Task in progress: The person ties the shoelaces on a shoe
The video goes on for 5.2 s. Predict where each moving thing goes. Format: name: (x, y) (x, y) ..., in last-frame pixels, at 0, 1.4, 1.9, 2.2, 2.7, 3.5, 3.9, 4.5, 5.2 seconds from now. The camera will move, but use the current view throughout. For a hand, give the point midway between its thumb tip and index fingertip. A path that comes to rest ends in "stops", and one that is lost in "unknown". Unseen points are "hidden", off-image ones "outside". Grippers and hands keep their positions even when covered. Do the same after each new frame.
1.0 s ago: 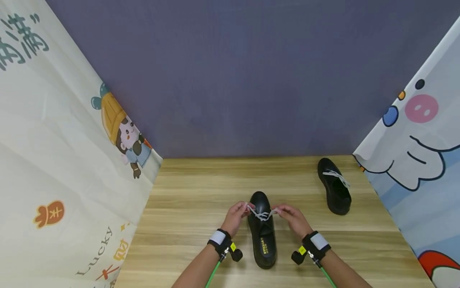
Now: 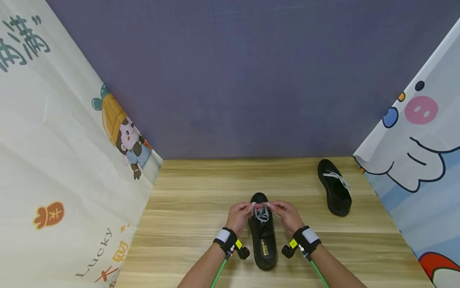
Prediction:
white shoelace: (262, 213) (261, 213) (262, 212) (261, 212) (259, 214) (255, 221) stops
left hand: (258, 207) (260, 209) (262, 210) (263, 212) (261, 213) (256, 218) stops
right hand: (270, 206) (267, 208) (266, 208) (268, 210) (262, 214) (257, 221) (259, 221) (259, 223) (257, 231)

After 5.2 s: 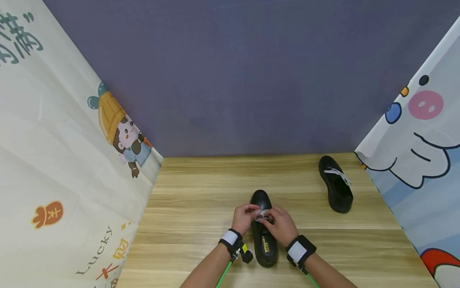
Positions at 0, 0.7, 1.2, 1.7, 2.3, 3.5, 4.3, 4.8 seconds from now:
left hand: (262, 211) (262, 211) (263, 210) (265, 213) (266, 214) (264, 218) (254, 224) (259, 224)

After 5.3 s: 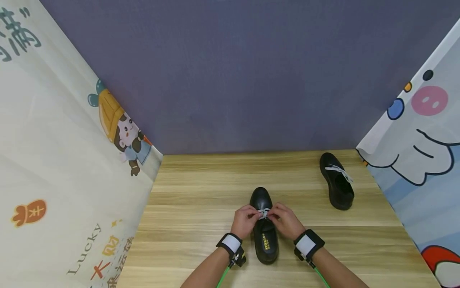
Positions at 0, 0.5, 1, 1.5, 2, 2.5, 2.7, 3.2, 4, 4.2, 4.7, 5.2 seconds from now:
left hand: (265, 217) (262, 218) (258, 220) (259, 211) (263, 214) (258, 212) (257, 210) (260, 217) (257, 219) (258, 218) stops
right hand: (271, 219) (272, 220) (276, 220) (271, 208) (272, 214) (274, 210) (275, 207) (267, 220) (272, 219) (272, 219) (269, 213) (277, 210)

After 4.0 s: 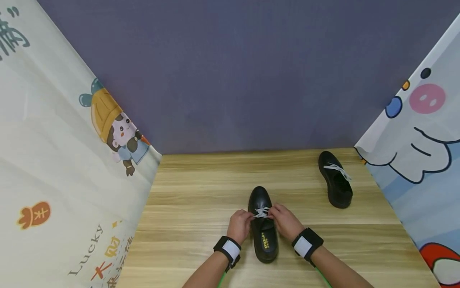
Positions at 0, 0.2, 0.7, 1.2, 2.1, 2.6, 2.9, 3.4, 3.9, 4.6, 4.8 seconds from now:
right hand: (271, 218) (271, 218) (268, 212) (276, 209) (262, 220) (270, 218) (271, 219) (274, 220) (278, 221) (261, 207) (261, 210)

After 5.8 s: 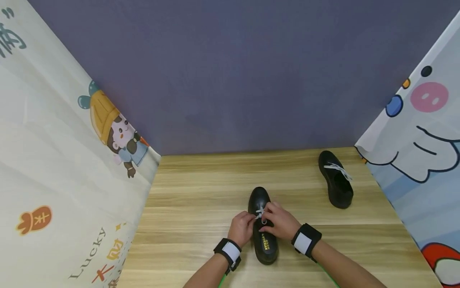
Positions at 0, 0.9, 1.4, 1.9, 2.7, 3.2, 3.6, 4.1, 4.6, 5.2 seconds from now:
right hand: (264, 229) (270, 223) (273, 223) (277, 222) (270, 207) (260, 213) (261, 206) (262, 230) (265, 225) (275, 221)

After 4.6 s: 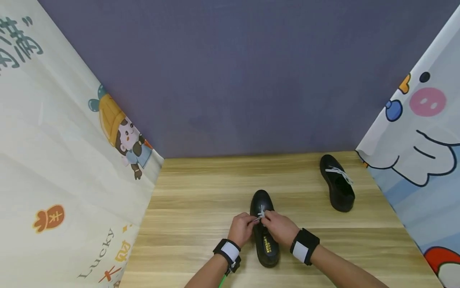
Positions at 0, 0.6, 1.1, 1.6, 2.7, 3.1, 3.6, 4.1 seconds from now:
black leather shoe: (264, 229) (264, 229) (264, 229) (264, 229) (264, 228) (253, 220) (227, 206) (210, 197)
white shoelace: (261, 216) (264, 217) (263, 218) (264, 218) (265, 218) (253, 210) (227, 198) (211, 188)
left hand: (260, 222) (257, 224) (254, 224) (256, 224) (280, 226) (266, 219) (236, 203) (218, 193)
right hand: (268, 227) (278, 223) (280, 224) (276, 223) (289, 211) (293, 210) (293, 214) (293, 215)

